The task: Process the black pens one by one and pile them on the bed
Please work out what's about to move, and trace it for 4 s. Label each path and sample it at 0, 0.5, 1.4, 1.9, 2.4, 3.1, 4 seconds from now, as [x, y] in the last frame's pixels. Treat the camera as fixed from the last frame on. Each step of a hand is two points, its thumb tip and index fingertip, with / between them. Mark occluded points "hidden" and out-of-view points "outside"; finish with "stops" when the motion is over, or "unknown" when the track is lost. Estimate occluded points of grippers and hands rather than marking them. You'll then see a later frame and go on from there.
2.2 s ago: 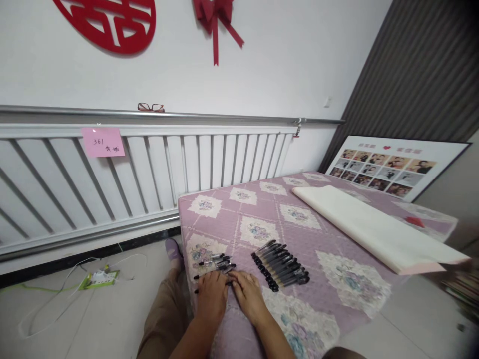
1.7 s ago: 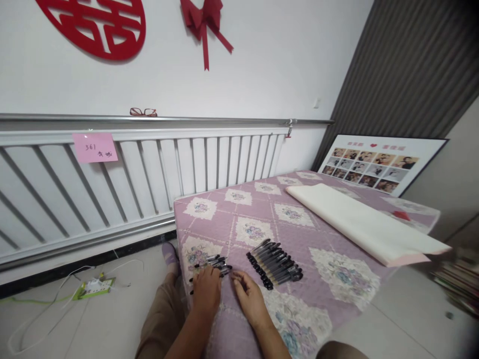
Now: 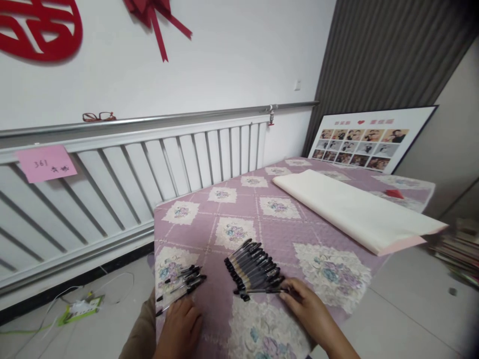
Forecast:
black gel pen: [260, 291] [210, 319] [195, 322] [191, 321] stops
black pen cap: [279, 290] [225, 311] [212, 308] [208, 298] [203, 291] stops
left hand: [200, 314]/[201, 318] [196, 327]/[203, 312] [193, 324]/[201, 320] [192, 323]/[199, 317] [195, 325]/[201, 314] stops
right hand: [281, 292]/[280, 289] [226, 312]/[225, 311] [214, 306]/[210, 305] [212, 298]/[207, 290] [207, 309]/[210, 321] [208, 317]/[203, 305] [209, 316]/[205, 315]

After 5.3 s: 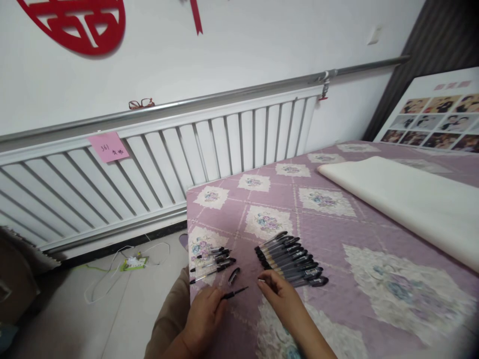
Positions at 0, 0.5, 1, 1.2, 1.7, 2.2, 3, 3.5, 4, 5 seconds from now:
black gel pen: [222, 297] [223, 297] [223, 299] [223, 300] [224, 292] [217, 273] stops
black gel pen: [301, 283] [301, 283] [301, 283] [301, 283] [301, 283] [301, 283] [297, 297] [246, 305] [240, 309] [243, 311]
black pen cap: [320, 281] [320, 281] [320, 281] [320, 281] [320, 281] [319, 289] [318, 302] [264, 305] [253, 307] [249, 310]
left hand: [224, 300]/[228, 296] [223, 300]/[229, 293] [224, 301]/[230, 296] [225, 302]/[231, 297] [226, 294]/[231, 285] [222, 276]/[224, 273] [227, 300]/[233, 290] [230, 308]/[241, 296] [236, 308]/[238, 310] [241, 311]/[242, 311]
right hand: [258, 281]/[256, 282] [251, 290]/[243, 281] [246, 294]/[241, 296] [243, 296]/[238, 298] [256, 286]/[251, 285] [305, 273]/[299, 268] [319, 305]/[309, 293] [264, 309]/[257, 306] [253, 310]/[249, 307] [252, 313]/[248, 313]

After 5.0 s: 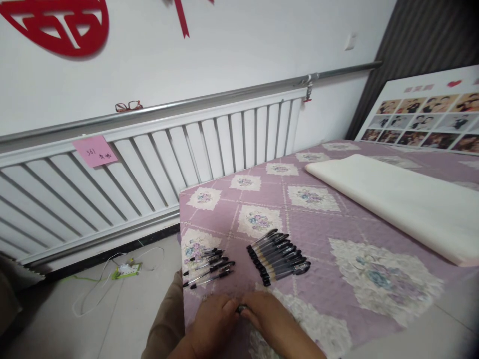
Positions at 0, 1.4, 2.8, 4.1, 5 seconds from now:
black gel pen: [235, 309] [222, 304] [223, 304] [221, 301] [210, 285]
black pen cap: [242, 308] [236, 289] stops
left hand: [234, 310]/[236, 309] [222, 304]/[227, 303] [223, 305]/[227, 304] [221, 304]/[227, 300] [218, 290]/[222, 280]
right hand: [244, 311]/[240, 311] [234, 296]/[238, 300] [236, 299]/[238, 302] [242, 294]/[243, 297] [251, 300]/[241, 284]

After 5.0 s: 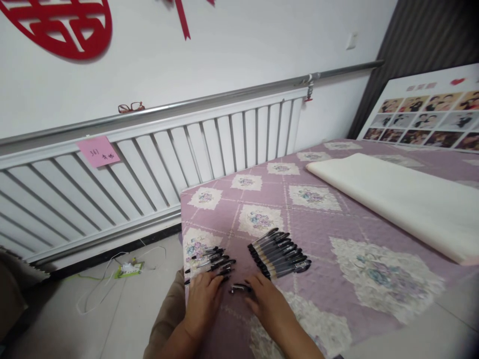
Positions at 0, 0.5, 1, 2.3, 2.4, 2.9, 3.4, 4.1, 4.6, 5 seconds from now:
black pen cap: [239, 288] [233, 282] [231, 278] hidden hidden hidden hidden hidden hidden hidden
black gel pen: [288, 272] [288, 272] [285, 273] [252, 280] [241, 288] [231, 299] [226, 300] stops
black pen cap: [303, 266] [303, 266] hidden hidden hidden [244, 299] [252, 293] [248, 296] [246, 298] [244, 294]
left hand: [219, 287]/[224, 278] [222, 282]/[226, 267] [226, 282]/[228, 268] [218, 303]/[228, 286] [218, 304]/[230, 287] [227, 299]/[232, 298] [227, 301]/[230, 302] stops
right hand: [252, 298]/[242, 282] [242, 286]/[234, 281] [299, 273]/[292, 263] [267, 283]/[262, 281] [254, 289]/[251, 288] [243, 303]/[240, 295] [251, 298]/[249, 294] [241, 296]/[244, 302] [239, 303]/[240, 295] [240, 300]/[239, 295]

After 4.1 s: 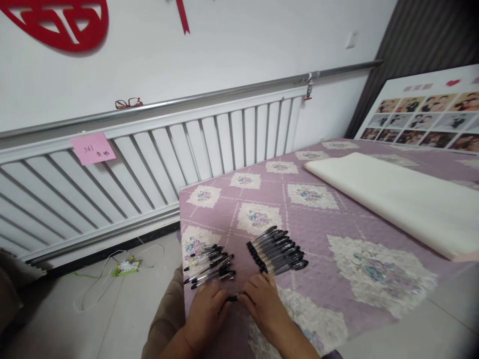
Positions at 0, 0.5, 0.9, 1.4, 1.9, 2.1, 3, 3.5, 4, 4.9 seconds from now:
black gel pen: [226, 298] [225, 298] [226, 297] [225, 297] [224, 297] [224, 296] [220, 290] stops
black pen cap: [247, 293] [245, 295] [243, 291] [242, 292] [242, 293] [242, 294] [241, 294] [244, 295] [243, 295] [236, 294]
left hand: [227, 300]/[227, 303] [227, 300]/[229, 301] [227, 299]/[229, 300] [227, 299]/[228, 301] [226, 299]/[226, 302] [225, 297]/[226, 300] [222, 291]/[226, 292] [223, 291]/[226, 292] [223, 291]/[227, 289] [220, 288]/[225, 283]
right hand: [240, 293]/[243, 299] [238, 300]/[239, 292] [239, 297]/[238, 292] [240, 294]/[240, 296] [240, 291]/[241, 297] [243, 289]/[243, 291] [243, 289]/[238, 287] [251, 288]/[249, 289] [251, 299]/[247, 296] [245, 296]/[240, 291]

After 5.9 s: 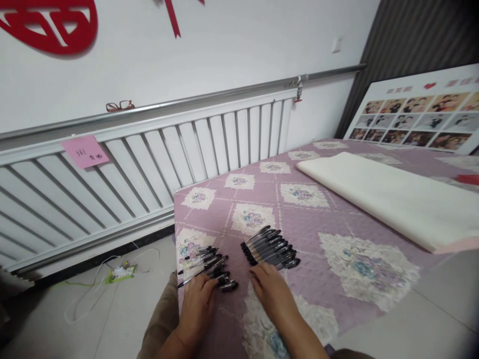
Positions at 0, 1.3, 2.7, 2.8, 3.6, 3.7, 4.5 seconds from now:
black gel pen: [280, 267] [228, 293] [224, 298] stops
left hand: [211, 289]/[218, 283] [222, 299]/[229, 294] [223, 299]/[225, 299] stops
right hand: [253, 275]/[249, 274] [234, 301]/[232, 301] [237, 293]/[238, 297] [236, 294]/[239, 300] [233, 300]/[233, 294] [233, 296]/[235, 298] [235, 293]/[237, 298]

